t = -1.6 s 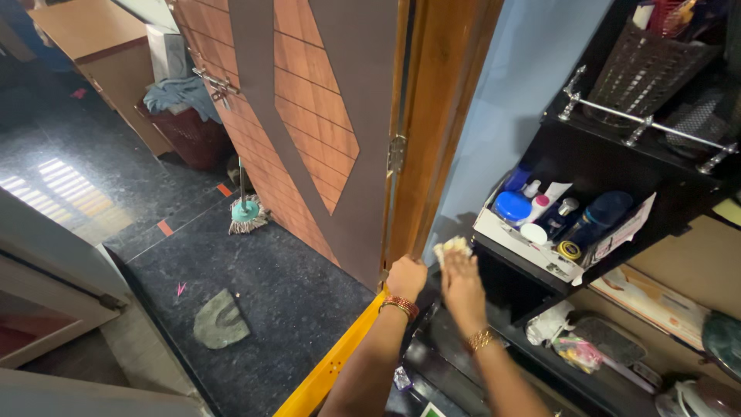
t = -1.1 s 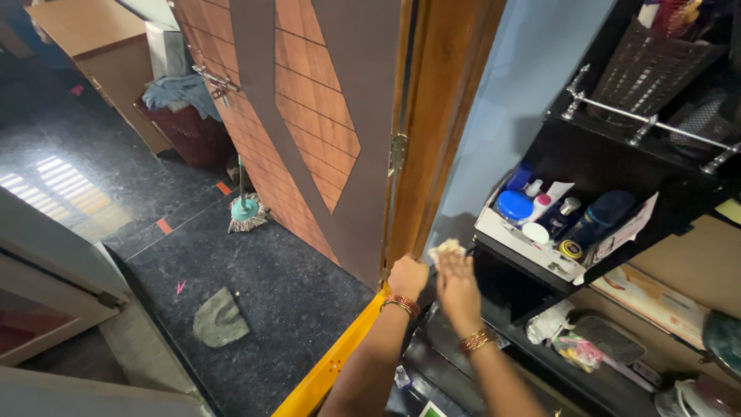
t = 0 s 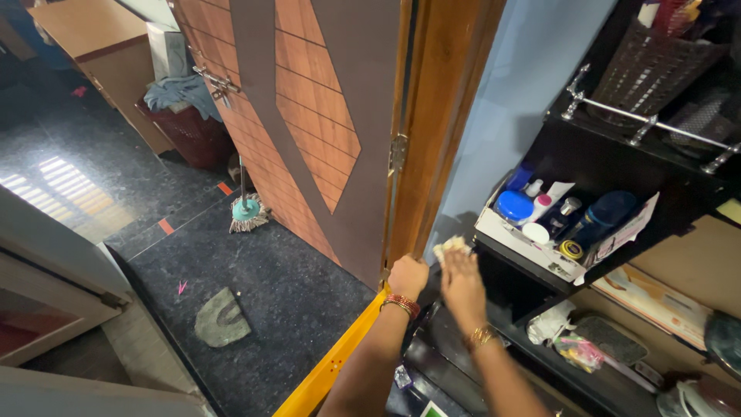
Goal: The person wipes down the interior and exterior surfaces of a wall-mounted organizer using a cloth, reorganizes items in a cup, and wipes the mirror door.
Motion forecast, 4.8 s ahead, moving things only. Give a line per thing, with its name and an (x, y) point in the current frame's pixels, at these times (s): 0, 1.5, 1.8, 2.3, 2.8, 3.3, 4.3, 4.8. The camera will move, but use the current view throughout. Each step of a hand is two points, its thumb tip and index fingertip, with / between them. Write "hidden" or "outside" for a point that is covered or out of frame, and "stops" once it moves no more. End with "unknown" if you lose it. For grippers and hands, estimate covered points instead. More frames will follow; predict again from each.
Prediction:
checked cream cloth: (452, 248) (441, 261) (462, 243) (462, 241) (461, 241) (461, 242) (451, 251) (443, 255)
right hand: (447, 265)/(449, 250) (433, 281)/(437, 266) (456, 259)/(459, 246) (457, 255)/(461, 242) (456, 253)/(460, 241) (456, 255)/(460, 242) (444, 269)/(447, 253) (438, 273)/(439, 259)

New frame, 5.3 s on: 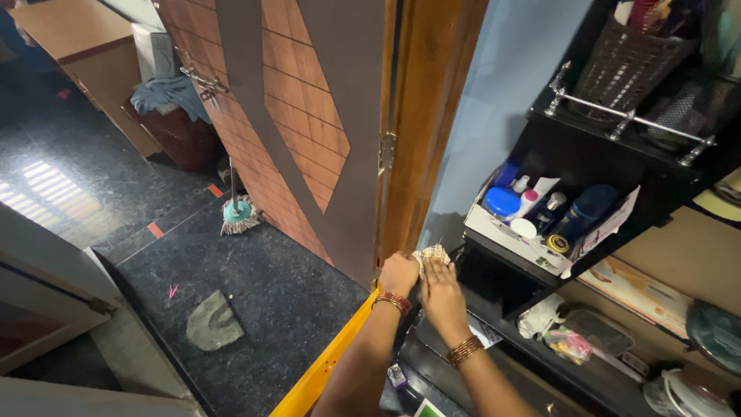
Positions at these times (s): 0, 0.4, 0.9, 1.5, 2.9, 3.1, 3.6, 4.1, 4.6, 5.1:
checked cream cloth: (432, 257) (445, 244) (450, 241) (449, 242) (443, 248) (450, 241) stops
small black cabinet door: (418, 292) (424, 281) (427, 281) (427, 281) (422, 284) (426, 279) stops
right hand: (424, 277)/(428, 261) (437, 260)/(441, 246) (444, 257)/(448, 242) (442, 257)/(445, 244) (437, 265)/(440, 250) (443, 257)/(446, 241) (446, 255)/(450, 239) (447, 256)/(449, 241) (450, 255)/(450, 239) (453, 255)/(451, 240)

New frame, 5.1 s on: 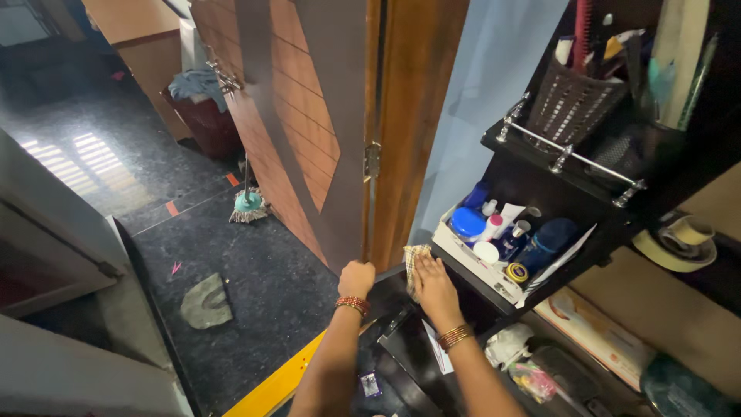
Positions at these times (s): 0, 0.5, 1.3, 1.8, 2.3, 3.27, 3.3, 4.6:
checked cream cloth: (416, 258) (405, 265) (407, 260) (388, 274) (401, 295) (383, 292) (385, 288) (427, 285)
small black cabinet door: (394, 290) (387, 293) (387, 294) (408, 284) (392, 284) (400, 282) (403, 276) (397, 287)
right hand: (415, 270)/(417, 256) (404, 280)/(406, 265) (400, 277)/(405, 259) (369, 304)/(388, 277) (406, 286)/(413, 289) (377, 299)/(389, 285) (381, 294)/(396, 278) (442, 265)/(455, 254)

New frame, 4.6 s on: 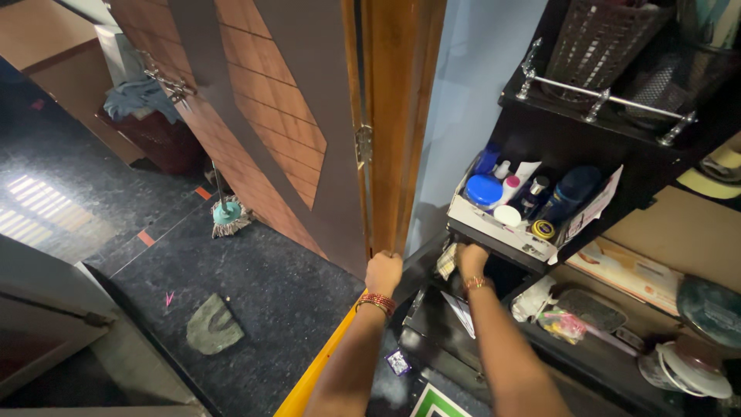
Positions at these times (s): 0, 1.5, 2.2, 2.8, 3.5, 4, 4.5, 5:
checked cream cloth: (448, 259) (442, 268) (451, 269) (431, 275) (435, 275) (450, 276) (444, 284) (419, 268)
right hand: (460, 236)/(470, 222) (450, 258)/(449, 247) (451, 263)/(444, 247) (431, 265)/(429, 261) (441, 280)/(438, 275) (451, 267)/(455, 268) (440, 279)/(441, 276) (415, 274)/(422, 259)

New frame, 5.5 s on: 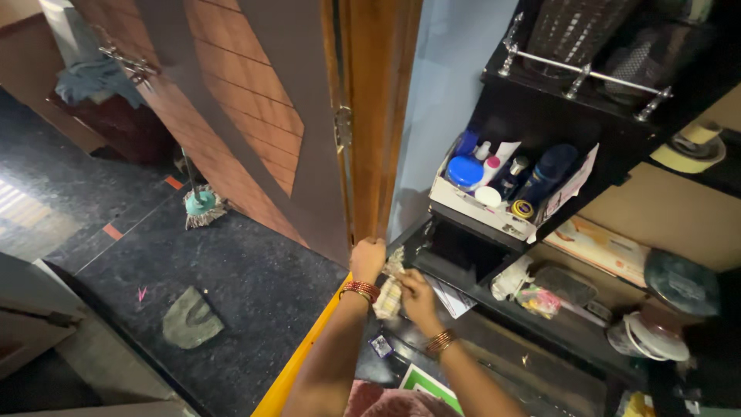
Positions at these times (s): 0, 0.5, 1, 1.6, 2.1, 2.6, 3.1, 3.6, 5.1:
checked cream cloth: (390, 290) hidden hidden hidden (450, 275) (419, 260) (428, 254) (428, 263) (618, 302)
small black cabinet door: (409, 243) (400, 245) (404, 232) (402, 236) (404, 236) (403, 234) (402, 237) (404, 242) (454, 240)
left hand: (379, 239)/(378, 242) (377, 237)/(375, 237) (377, 231)/(375, 236) (378, 232)/(378, 237) (374, 231)/(373, 235) (375, 230)/(373, 235) (375, 231)/(373, 236) (378, 234)/(375, 238) (489, 247)/(485, 252)
right hand: (401, 284)/(395, 268) (456, 268)/(458, 263) (426, 249)/(425, 238) (454, 264)/(453, 252) (459, 251)/(463, 258) (414, 271)/(414, 266) (427, 257)/(426, 249) (420, 276)/(431, 271) (629, 321)/(641, 306)

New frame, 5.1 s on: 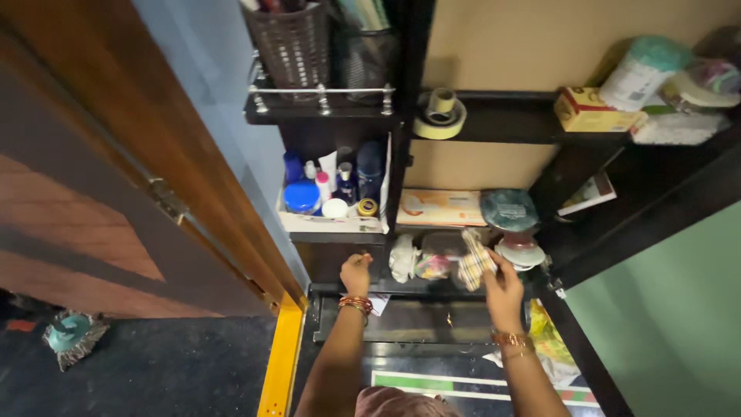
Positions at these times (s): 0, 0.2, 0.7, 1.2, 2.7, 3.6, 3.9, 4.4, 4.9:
checked cream cloth: (475, 259) (473, 224) (501, 174) (539, 135) (541, 135) (532, 167) (539, 214) (589, 231) outside
small black cabinet door: (332, 264) (340, 263) (344, 258) (346, 257) (350, 271) stops
dark lattice plastic cup with pens: (292, 49) (292, 49) (292, 49) (292, 49) (237, 28) (346, 216) (440, 280) (497, 276) (541, 262)
long red comb: hidden hidden hidden hidden outside (260, 143) (416, 201) (551, 209) outside
left hand: (368, 254)/(368, 258) (369, 254)/(368, 257) (371, 252)/(373, 258) (367, 249)/(368, 256) (276, 27)/outside (395, 255)/(322, 186) (461, 318)/(426, 237) (525, 317)/(493, 230) (572, 308)/(558, 227)
right hand: (487, 273)/(491, 255) (481, 228)/(486, 213) (509, 189)/(512, 169) (528, 148)/(531, 117) (529, 149)/(523, 139) (544, 151)/(541, 148) (513, 182)/(491, 171) (565, 207)/(548, 200) outside

